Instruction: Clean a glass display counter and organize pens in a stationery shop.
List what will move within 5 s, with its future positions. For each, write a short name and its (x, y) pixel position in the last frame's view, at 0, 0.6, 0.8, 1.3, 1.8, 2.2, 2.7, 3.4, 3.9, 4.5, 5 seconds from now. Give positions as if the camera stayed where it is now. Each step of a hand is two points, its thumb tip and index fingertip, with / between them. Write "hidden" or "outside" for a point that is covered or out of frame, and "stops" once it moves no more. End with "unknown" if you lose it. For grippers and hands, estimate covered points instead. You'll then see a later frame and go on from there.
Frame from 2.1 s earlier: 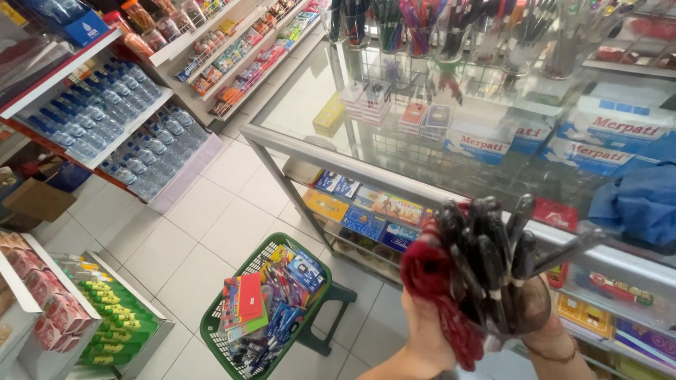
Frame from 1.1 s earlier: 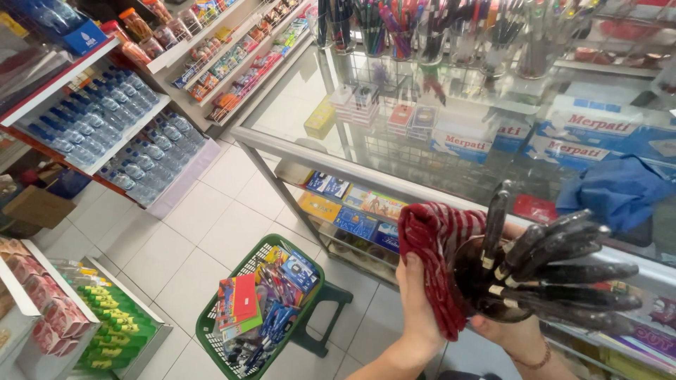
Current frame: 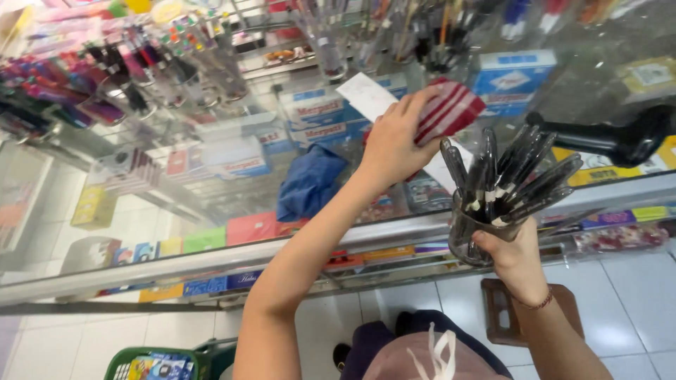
glass cup of slim black pens: (494, 203) (475, 170) (357, 155) (233, 115) (259, 80) (261, 72) (256, 67) stops
red cloth with white stripes: (444, 112) (462, 120) stops
glass cup of black pens with clear caps: (444, 37) (444, 37) (444, 37) (444, 37) (444, 37) (444, 37) (444, 37) (461, 53) (527, 22) (523, 145) (419, 192)
blue cloth: (309, 183) (309, 183) (309, 183) (309, 183) (309, 183) (309, 183) (309, 183) (309, 183) (309, 183) (304, 162) (342, 176)
left hand: (439, 143)/(437, 89) (422, 114)/(444, 116) (358, 168)/(344, 95) (257, 121)/(201, 59) (220, 117)/(222, 95) (226, 112)/(228, 95) (213, 118)/(213, 102) (357, 119)/(356, 111) (468, 128)/(474, 85) (310, 187)/(305, 162) (370, 234)/(361, 189)
right hand: (472, 232)/(472, 200) (484, 194)/(454, 180) (367, 199)/(361, 175) (261, 157)/(267, 143) (260, 106)/(281, 75) (262, 100)/(281, 69) (272, 121)/(312, 79) (428, 91)/(448, 81) (494, 49)/(543, 13) (527, 155)/(502, 150) (416, 250)/(408, 193)

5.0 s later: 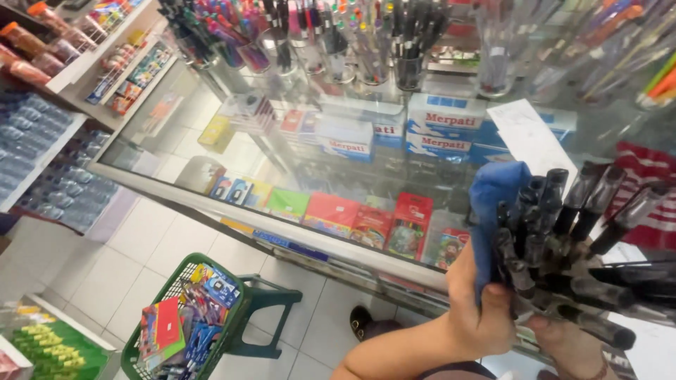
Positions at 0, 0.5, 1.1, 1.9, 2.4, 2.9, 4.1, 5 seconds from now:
glass cup of black pens with clear caps: (565, 259) (562, 228) (587, 204) (507, 211) (495, 204) (394, 191) (336, 146) (381, 215)
blue cloth: (494, 206) (494, 303) (482, 275) (450, 245) (430, 247) (358, 211) (246, 150) (293, 204)
left hand: (500, 286)/(502, 226) (486, 335)/(497, 323) (495, 261)/(494, 246) (439, 218)/(456, 211) (438, 251)/(435, 208) (377, 224)/(359, 203) (259, 153)/(283, 140) (311, 172)/(341, 179)
right hand: (528, 319)/(539, 248) (502, 295)/(536, 228) (491, 244)/(535, 201) (492, 272)/(506, 221) (478, 260)/(488, 207) (422, 203)/(445, 179) (346, 168)/(363, 149) (328, 232)/(355, 191)

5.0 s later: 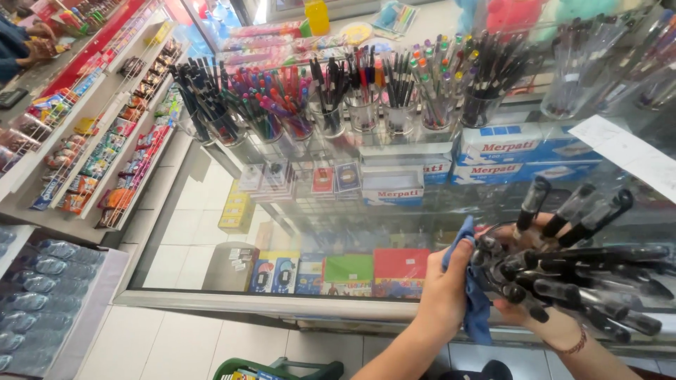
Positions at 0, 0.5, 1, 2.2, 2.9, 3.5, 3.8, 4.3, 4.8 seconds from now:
glass cup of black pens with clear caps: (555, 266) outside outside (575, 131) (538, 98) (533, 91) (529, 86) (523, 79) (523, 79)
blue cloth: (471, 283) (536, 275) outside outside stops
left hand: (467, 241)/(494, 238) (547, 256)/(546, 270) outside (518, 130)/(507, 103) (476, 124)/(478, 118) (480, 124)/(478, 117) (477, 121)/(475, 116) (482, 127)/(491, 109) (493, 110)/(499, 101)
right hand: (488, 299)/(496, 246) (647, 278)/outside outside (531, 159)/(539, 137) (496, 129)/(554, 101) (495, 127)/(540, 107) (488, 121)/(534, 104) (536, 122)/(570, 89) (547, 120)/(554, 114)

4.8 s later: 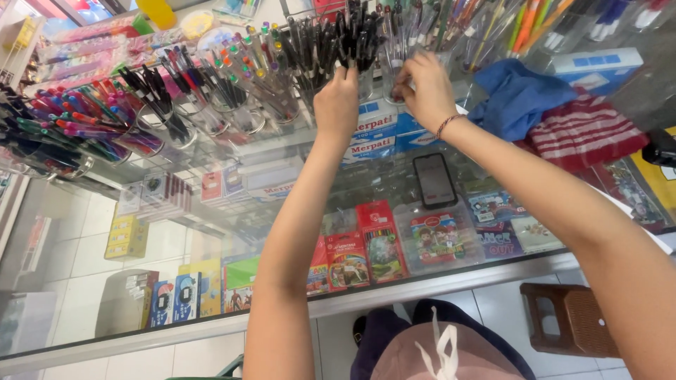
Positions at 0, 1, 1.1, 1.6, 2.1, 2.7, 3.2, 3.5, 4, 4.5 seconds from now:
red cloth with white stripes: (583, 129) (583, 129) (583, 129) (583, 129) (583, 129) (583, 129) (583, 129) (583, 129) (583, 129) (590, 95)
blue cloth: (518, 99) (518, 99) (518, 99) (518, 99) (518, 99) (518, 99) (518, 99) (518, 99) (537, 89) (529, 74)
glass cup of translucent pens: (401, 51) outside outside outside outside outside outside stops
glass cup of orange and blue pens: (449, 34) (461, 34) (466, 34) (646, 53) outside (672, 61) stops
glass cup of maroon-capped pens: (484, 32) (484, 32) (484, 32) (484, 32) (484, 32) (498, 10) (543, 24) outside outside outside
left hand: (347, 87)/(350, 76) (442, 69)/(440, 53) (443, 69)/(441, 59) (627, 84)/(630, 74) (673, 69)/(671, 69) (485, 47)/(484, 37) (519, 74)/(524, 49) (650, 124)/(674, 89) (556, 149)/(568, 95) (555, 129)/(543, 91)
right hand: (401, 88)/(404, 82) outside outside outside outside outside outside (660, 145)/outside outside outside

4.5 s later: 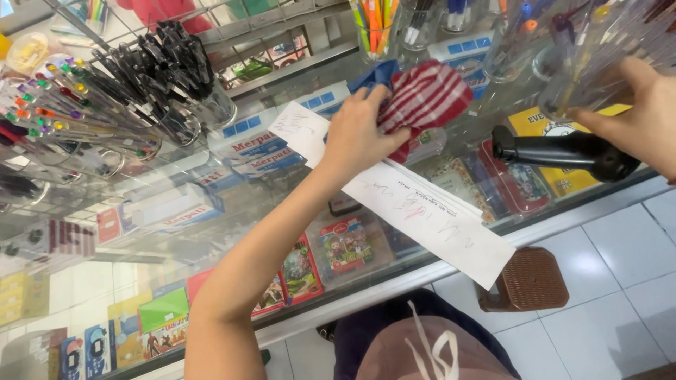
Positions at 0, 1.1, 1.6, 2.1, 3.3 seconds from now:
blue cloth: (376, 79) (203, 129) (224, 211) (306, 209) (332, 153)
glass cup of maroon-capped pens: (586, 69) (582, 81) (538, 107) (538, 107) hidden
long white scribbled paper strips: (399, 198) (399, 198) (393, 196) (404, 190) (527, 109)
left hand: (405, 136)/(388, 98) (169, 130)/(149, 115) (249, 246)/(233, 213) (291, 244)/(299, 213) (308, 179)/(321, 145)
right hand: (578, 117)/(602, 88) (592, 128)/(601, 108) (379, 219)/(368, 138) (385, 213)/(377, 132) (528, 119)/(535, 135)

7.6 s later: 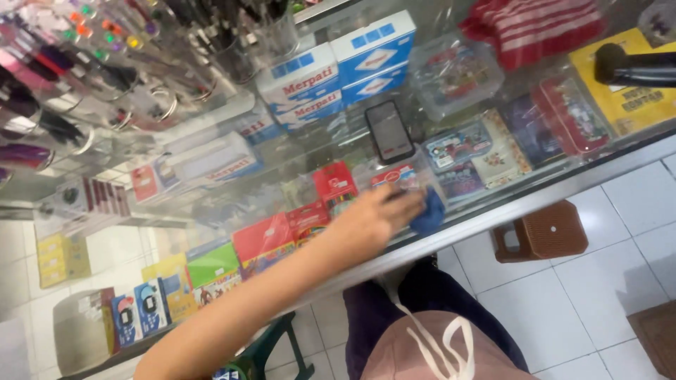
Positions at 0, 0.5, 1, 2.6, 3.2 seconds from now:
red cloth with white stripes: (533, 26) (533, 26) (533, 26) (425, 149) (421, 46)
blue cloth: (425, 211) (502, 166) outside hidden hidden
left hand: (397, 222)/(416, 198) (472, 192)/(508, 166) outside (454, 188)/(455, 142) (459, 70)/(456, 28)

